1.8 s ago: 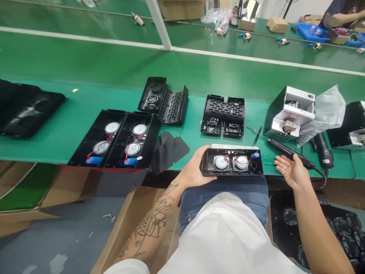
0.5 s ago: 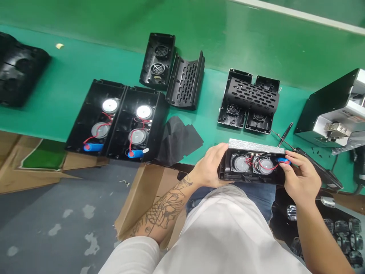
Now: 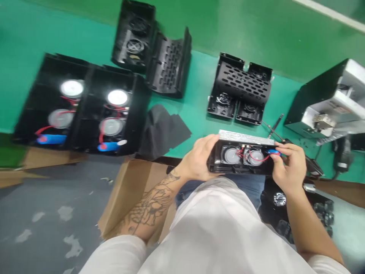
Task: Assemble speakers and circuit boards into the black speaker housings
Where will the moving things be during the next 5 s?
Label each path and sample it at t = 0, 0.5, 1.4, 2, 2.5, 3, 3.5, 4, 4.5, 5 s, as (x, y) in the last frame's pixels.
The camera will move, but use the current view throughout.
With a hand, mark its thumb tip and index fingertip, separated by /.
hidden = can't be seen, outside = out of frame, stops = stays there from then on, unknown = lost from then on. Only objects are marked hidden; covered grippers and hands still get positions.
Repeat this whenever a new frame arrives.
black speaker housing: (244, 158) (246, 160) (248, 157) (247, 157) (244, 152) (244, 151) (248, 153) (250, 149) (251, 155) (250, 156)
left hand: (226, 174)/(221, 137) (226, 175)/(221, 136) (230, 160)/(230, 151) (231, 162)/(231, 151) (243, 157)/(236, 150) (242, 149)/(241, 153) (244, 149)/(243, 153) (246, 147)/(244, 151) (247, 152)/(247, 156) (240, 159)/(243, 154)
right hand: (275, 154)/(279, 153) (279, 157)/(282, 152) (259, 167)/(260, 150) (256, 153)/(259, 147) (252, 144)/(252, 139) (251, 145)/(251, 139) (255, 146)/(255, 140) (254, 146)/(250, 141) (254, 146)/(255, 143) (258, 154)/(258, 151)

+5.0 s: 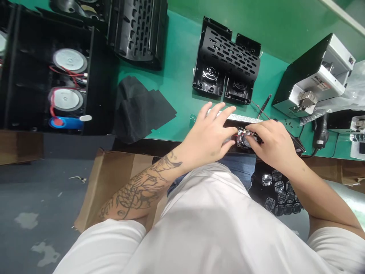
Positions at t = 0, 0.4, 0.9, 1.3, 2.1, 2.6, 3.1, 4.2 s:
black speaker housing: (240, 135) (236, 136) (238, 135) (237, 135) (235, 136) (235, 136) (236, 138) (180, 128)
round silver speaker: hidden (224, 137) (226, 135) (228, 83) (221, 82) stops
round silver speaker: (244, 139) (245, 139) (249, 137) (249, 91) (242, 91) stops
green circuit board: hidden hidden (260, 133) (267, 87) (257, 91) stops
left hand: (230, 139)/(233, 134) (216, 141)/(223, 131) (218, 142)/(227, 130) (222, 98)/(229, 79) (213, 156)/(215, 106) (211, 152)/(214, 115) (214, 153)/(217, 119) (130, 180)/(100, 117)
right hand: (248, 131)/(248, 129) (251, 145)/(249, 131) (259, 142)/(252, 129) (258, 103)/(250, 80) (267, 118)/(269, 114) (264, 131)/(268, 128) (262, 129)/(270, 129) unknown

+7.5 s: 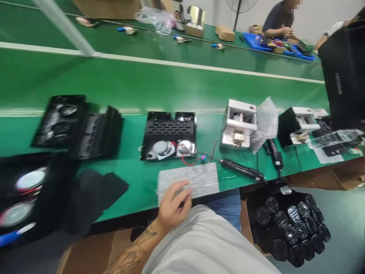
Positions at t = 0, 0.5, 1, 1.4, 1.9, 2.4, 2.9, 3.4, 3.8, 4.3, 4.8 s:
black speaker housing: hidden (176, 196) (183, 199) (175, 202) (165, 204) (166, 203) (163, 208) (161, 224) (178, 222) (186, 184) (179, 187)
left hand: (188, 194)/(193, 191) (56, 225)/(134, 172) unknown

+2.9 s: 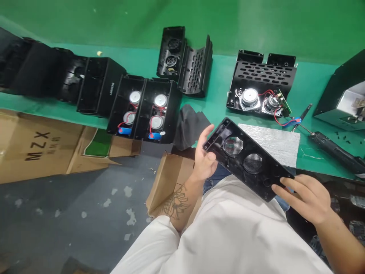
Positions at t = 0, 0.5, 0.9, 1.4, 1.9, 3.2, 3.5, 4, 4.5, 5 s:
black speaker housing: (248, 158) (249, 171) (256, 177) (266, 147) stops
green circuit board: (284, 102) (284, 102) (284, 102) (284, 102) (284, 102) (281, 91) (293, 78) (313, 87) (277, 129) (275, 130)
blue battery: (293, 123) (293, 123) (293, 123) (293, 123) (293, 123) (275, 128) (289, 125) (250, 145) (241, 144) (239, 147)
left hand: (214, 154)/(216, 126) (240, 140)/(244, 124) (279, 141)/(278, 135) (236, 163)/(231, 125) (235, 159)/(234, 123) (284, 86)/(271, 100) (290, 73)/(279, 89) (318, 73)/(287, 97) (286, 118)/(266, 134) (287, 105)/(262, 131)
right hand: (287, 184)/(277, 185) (286, 206)/(280, 200) (295, 181)/(289, 180) (276, 162)/(283, 162) (314, 139)/(313, 133) (282, 130)/(279, 126) (301, 130)/(289, 125) (254, 154)/(254, 145) (248, 157)/(246, 148) (236, 153)/(235, 150)

